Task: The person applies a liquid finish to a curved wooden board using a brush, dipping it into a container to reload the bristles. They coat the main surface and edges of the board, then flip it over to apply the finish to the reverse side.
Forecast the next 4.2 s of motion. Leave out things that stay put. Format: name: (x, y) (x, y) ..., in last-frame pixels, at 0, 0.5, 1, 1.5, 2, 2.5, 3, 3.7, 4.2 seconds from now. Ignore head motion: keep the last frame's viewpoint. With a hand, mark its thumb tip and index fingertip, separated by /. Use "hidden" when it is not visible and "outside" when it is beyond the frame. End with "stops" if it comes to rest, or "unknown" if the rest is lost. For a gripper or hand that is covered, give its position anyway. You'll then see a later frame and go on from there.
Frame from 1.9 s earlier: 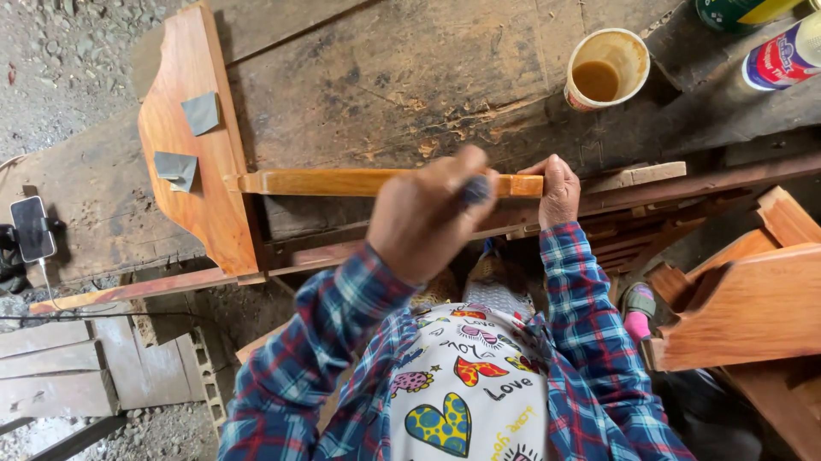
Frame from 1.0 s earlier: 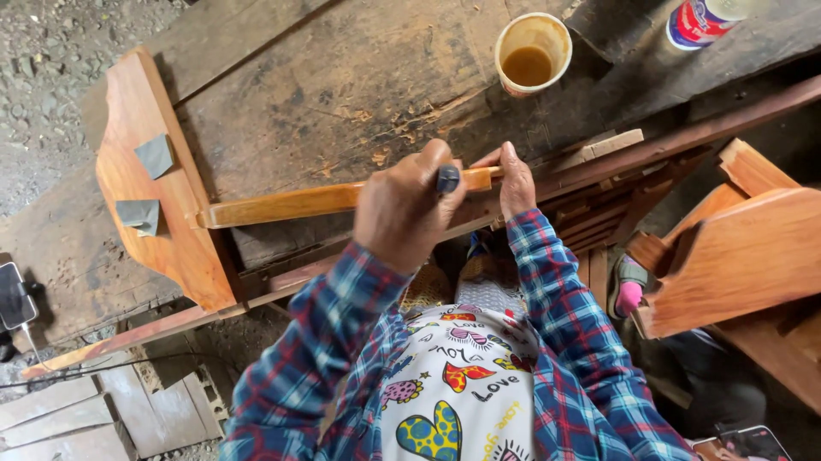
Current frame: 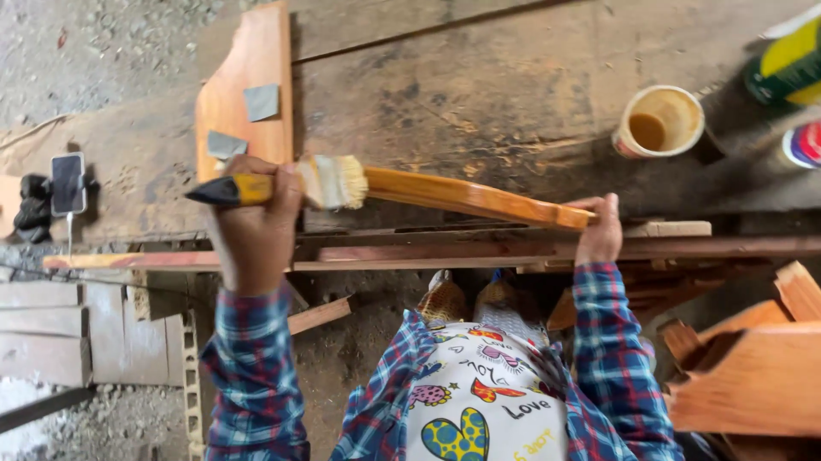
paintbrush with yellow and blue handle: (285, 187) (269, 175) (232, 171) (195, 173) (226, 182) (249, 174) (272, 184) (270, 208) (262, 198)
curved wooden board: (443, 193) (436, 192) (437, 199) (426, 193) (452, 197) (431, 193) (439, 199) (439, 235) (434, 225)
left hand: (290, 169)/(284, 179) (260, 162)/(258, 172) (223, 156)/(222, 167) (193, 161)/(191, 169) (222, 166)/(216, 181) (263, 147)/(259, 174) (293, 156)/(273, 169) (293, 181)/(273, 199) (277, 169)/(275, 196)
right hand: (615, 196)/(578, 203) (605, 196)/(597, 206) (627, 232)/(629, 218) (629, 211)/(622, 221) (605, 211)/(610, 225) (603, 211)/(604, 217) (602, 212)/(608, 218) (604, 221)/(610, 223) (606, 213)/(615, 212)

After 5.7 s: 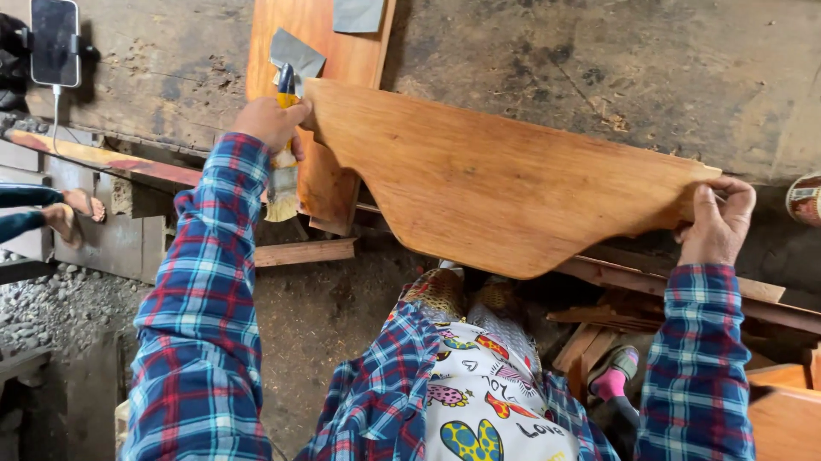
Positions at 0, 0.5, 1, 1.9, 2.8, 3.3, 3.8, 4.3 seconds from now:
paintbrush with yellow and blue handle: (285, 143) (292, 144) (296, 145) (285, 140) (463, 174) (605, 197) (762, 263) (708, 276)
plastic cup of wood finish: (807, 200) (807, 200) (807, 200) (807, 200) (817, 186) (774, 203) (716, 247) (692, 263)
left hand: (306, 108)/(296, 152) (318, 108)/(304, 157) (324, 110)/(308, 157) (287, 90)/(300, 118) (445, 157)/(443, 161) (611, 187)/(595, 184) (813, 282)/(781, 256) (740, 289)/(735, 275)
right hand: (705, 188)/(719, 186) (708, 193)/(723, 193) (714, 198)/(728, 199) (710, 200)/(724, 194) (777, 176)/outside (765, 198)/outside (716, 258)/outside (726, 276)/(788, 247)

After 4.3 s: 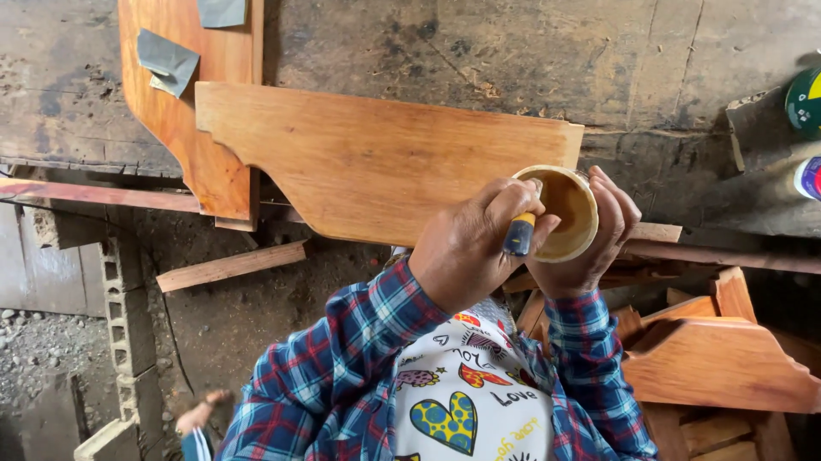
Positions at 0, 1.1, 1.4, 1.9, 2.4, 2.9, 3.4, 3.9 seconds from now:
paintbrush with yellow and blue handle: (525, 218) (526, 232) (524, 229) (498, 240) (520, 255) (517, 251) (518, 259) (545, 275)
plastic cup of wood finish: (554, 214) (524, 235) (519, 230) (554, 210) (545, 209) (543, 232) (554, 242) (562, 263)
left hand: (551, 225)/(541, 212) (533, 234)/(524, 219) (532, 239)/(529, 216) (521, 244)/(526, 240) (543, 260)/(546, 253) (548, 257)/(546, 252) (550, 258)/(550, 254) (550, 282)/(556, 276)
right hand: (544, 216)/(594, 183) (529, 214)/(565, 199) (525, 211)/(564, 197) (534, 199)/(599, 184) (544, 205)/(589, 184) (505, 240)/(578, 203) (509, 242)/(586, 212) (523, 251)/(591, 230)

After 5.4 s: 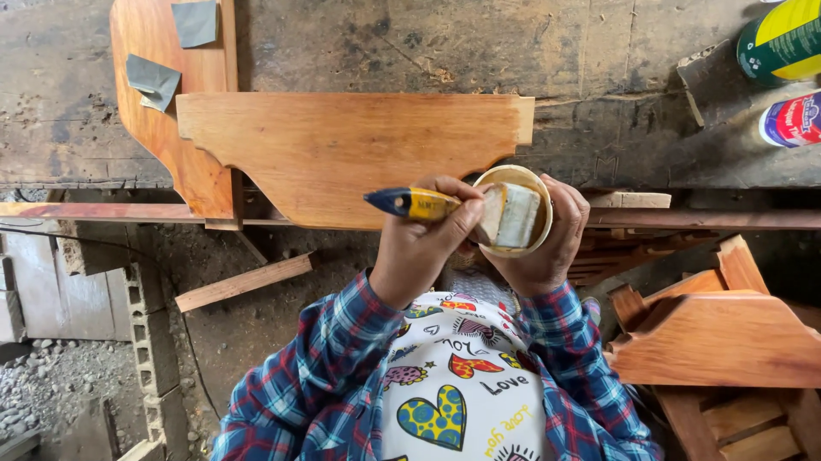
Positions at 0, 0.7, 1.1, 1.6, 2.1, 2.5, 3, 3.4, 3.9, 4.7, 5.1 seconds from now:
paintbrush with yellow and blue handle: (459, 210) (518, 234) (508, 225) (501, 212) (477, 188) (491, 196) (499, 202) (432, 142) (424, 141) (348, 134) (467, 136)
plastic cup of wood finish: (509, 211) (547, 181) (546, 173) (539, 173) (542, 170) (535, 167) (525, 166) (576, 157) (643, 146) (642, 152) (654, 144)
left hand: (484, 204)/(484, 199) (533, 233)/(543, 226) (517, 233)/(528, 231) (511, 219)/(520, 215) (495, 193)/(496, 189) (507, 208)/(511, 201) (513, 212)/(519, 205) (412, 140)/(416, 139) (426, 128)/(423, 132) (367, 120)/(362, 128) (471, 127)/(468, 132)
right hand: (475, 217)/(546, 188) (512, 192)/(580, 159) (513, 180)/(582, 149) (504, 180)/(577, 148) (507, 180)/(582, 143) (503, 176)/(576, 141) (498, 178)/(564, 141) (528, 164)/(603, 132) (601, 146)/(686, 139) (594, 155)/(685, 148) (606, 147)/(697, 150)

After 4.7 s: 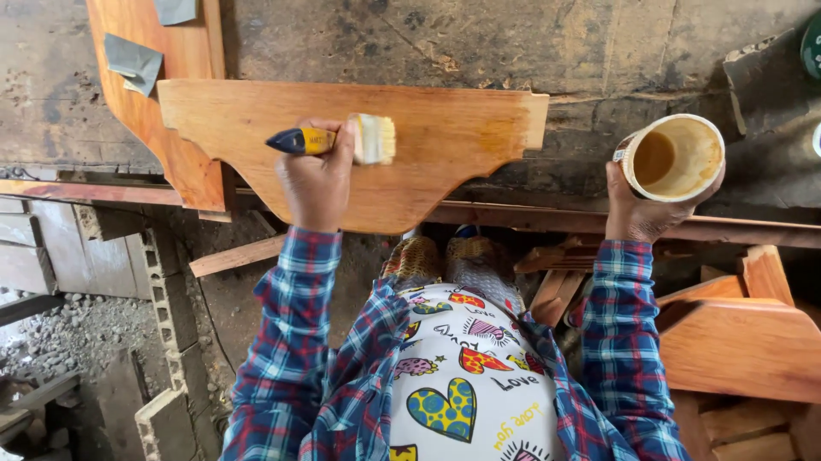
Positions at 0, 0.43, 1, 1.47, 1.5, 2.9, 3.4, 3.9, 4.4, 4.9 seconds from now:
paintbrush with yellow and blue handle: (336, 140) (469, 144) (399, 156) (327, 196) (316, 199) (445, 104) (445, 118) (366, 115) (436, 109) (301, 108)
plastic cup of wood finish: (671, 159) (687, 149) stops
left hand: (357, 125)/(352, 132) (474, 135)/(470, 139) (406, 147)/(402, 146) (337, 187)/(336, 190) (334, 188)/(333, 191) (455, 92)/(451, 97) (458, 107)/(452, 106) (373, 108)/(361, 108) (448, 102)/(440, 96) (319, 101)/(310, 93)
right hand: (616, 160)/(721, 163) (630, 150)/(736, 164) (630, 170)/(752, 168) (633, 218)/(683, 211) (631, 219)/(674, 212) (546, 136)/(539, 142) (544, 135)/(539, 141) (545, 135)/(541, 136) (549, 134)/(547, 134) (550, 134)/(551, 133)

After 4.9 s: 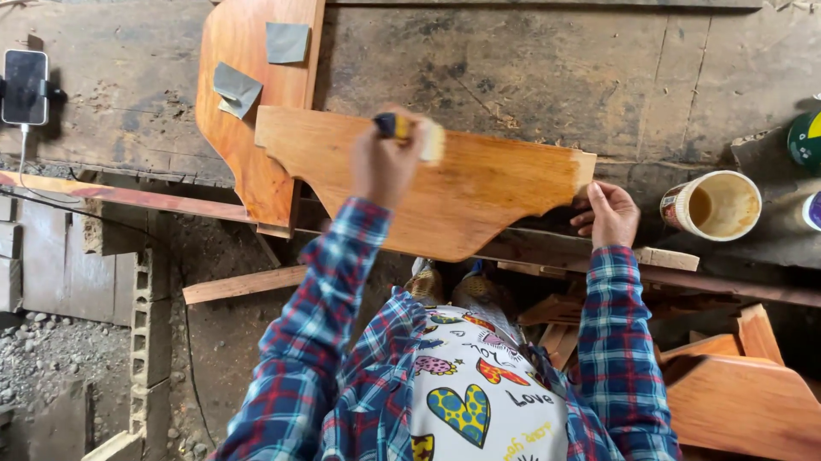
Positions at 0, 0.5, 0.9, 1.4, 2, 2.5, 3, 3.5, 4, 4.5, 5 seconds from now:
paintbrush with yellow and blue handle: (410, 133) (424, 148) (483, 163) (375, 208) (437, 223) (426, 228) (330, 175) (452, 194) (457, 180) (359, 139) (545, 144)
left hand: (426, 130)/(422, 122) (442, 145)/(428, 140) (495, 158)/(492, 151) (387, 206)/(385, 202) (446, 220)/(443, 213) (436, 222)/(435, 219) (347, 168)/(339, 169) (458, 192)/(461, 196) (466, 175)/(462, 173) (371, 133)/(370, 139) (555, 139)/(548, 134)

